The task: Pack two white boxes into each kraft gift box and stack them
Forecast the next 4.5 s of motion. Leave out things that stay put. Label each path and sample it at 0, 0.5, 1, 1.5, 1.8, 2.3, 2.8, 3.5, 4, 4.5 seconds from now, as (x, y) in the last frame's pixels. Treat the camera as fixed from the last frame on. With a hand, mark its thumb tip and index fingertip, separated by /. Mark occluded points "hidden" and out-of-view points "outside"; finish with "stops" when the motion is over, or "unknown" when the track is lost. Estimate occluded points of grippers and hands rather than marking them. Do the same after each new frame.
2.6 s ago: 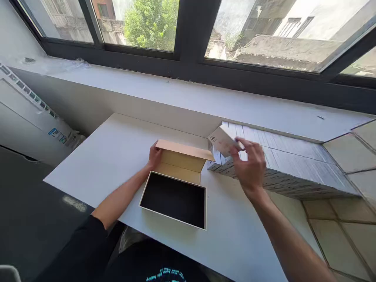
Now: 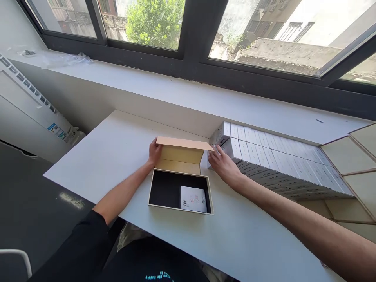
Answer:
small white printed box: (211, 157) (210, 156) (193, 174) (165, 193) (165, 192) (167, 194) (162, 195) stops
right hand: (213, 163)/(204, 159) (218, 160)/(207, 158) (197, 168)/(193, 156) (170, 184)/(172, 182) (169, 184)/(171, 182) (174, 181)/(169, 180) (171, 205)/(164, 185) (187, 192)/(180, 190) (219, 138)/(216, 139) (211, 139)/(216, 139)

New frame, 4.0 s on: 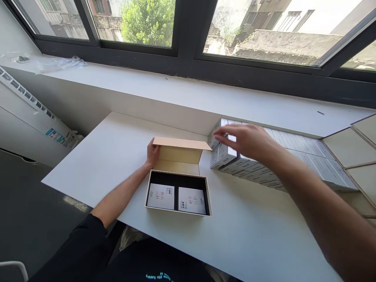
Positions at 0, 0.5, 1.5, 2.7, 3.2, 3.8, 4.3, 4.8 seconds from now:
small white printed box: (220, 127) (217, 131) (173, 189) (161, 195) stops
small white printed box: hidden hidden (212, 139) (212, 139) (206, 126) (199, 112) (197, 190) (193, 201)
right hand: (215, 136)/(212, 137) (209, 137)/(213, 137) (168, 177)/(163, 176) (211, 139)/(207, 138) unknown

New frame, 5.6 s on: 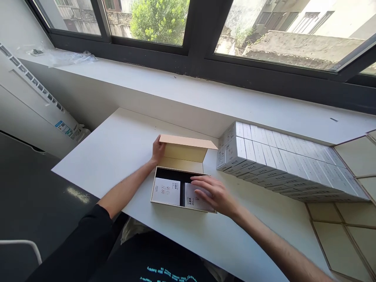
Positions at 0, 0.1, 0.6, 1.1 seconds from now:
kraft gift box with hinged lid: (183, 179) (183, 179) (186, 195) (168, 167)
left hand: (168, 138)/(165, 142) (167, 138)/(165, 142) (170, 167)/(175, 180) (159, 186)/(166, 161)
right hand: (197, 190)/(191, 184) (209, 185)/(201, 178) (237, 201)/(221, 184) (207, 192)/(203, 181)

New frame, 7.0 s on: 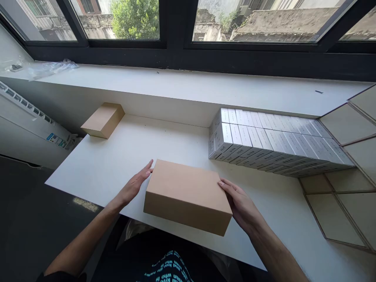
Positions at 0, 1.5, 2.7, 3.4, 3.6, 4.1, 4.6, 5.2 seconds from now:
kraft gift box with hinged lid: (188, 196) (178, 177) (176, 177) stops
small white printed box: (221, 138) (218, 139) (188, 197) (192, 197) (192, 197) (192, 197) (192, 197) hidden
small white printed box: hidden (207, 146) (207, 146) (207, 144) (206, 149) (206, 152) (181, 186) (179, 191)
left hand: (149, 171)/(157, 172) (159, 135)/(153, 143) stops
right hand: (218, 180)/(214, 184) (225, 142)/(226, 135) (177, 200)/(178, 200) (210, 150)/(210, 147) (209, 149)/(215, 143) (210, 155)/(217, 156) (191, 199)/(183, 195) (176, 197)/(175, 193)

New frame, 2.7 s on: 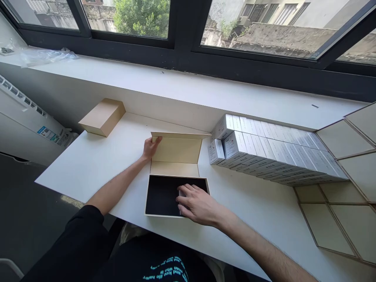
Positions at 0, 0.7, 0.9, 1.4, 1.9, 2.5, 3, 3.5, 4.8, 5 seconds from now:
small white printed box: (216, 151) (212, 151) (211, 155) (213, 160) (190, 195) (187, 200) (189, 201) (185, 202) stops
small white printed box: (223, 126) (223, 126) (223, 126) (223, 126) (223, 126) (223, 126) (223, 126) (222, 128) (170, 189) (165, 194)
right hand: (178, 206)/(179, 205) (212, 156)/(213, 152) (212, 155)/(218, 149) (214, 161)/(220, 163) (194, 206)/(185, 202) (178, 203)/(177, 199) (175, 207)/(177, 201) (225, 132)/(222, 124) (181, 180)/(172, 172) (180, 188)/(171, 181)

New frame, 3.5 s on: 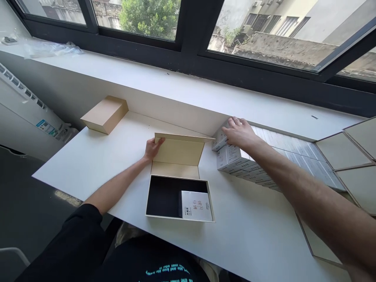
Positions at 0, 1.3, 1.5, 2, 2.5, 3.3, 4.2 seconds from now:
small white printed box: (224, 132) (171, 191) (166, 195) (160, 201) stops
small white printed box: hidden (216, 138) (216, 138) (216, 138) (220, 143) (213, 142) (164, 196)
right hand: (228, 137)/(224, 129) (182, 182)/(174, 174) (181, 191)/(172, 183) (175, 199)/(165, 195) (218, 144)/(213, 138) (207, 145)/(212, 142) (186, 197)/(167, 186)

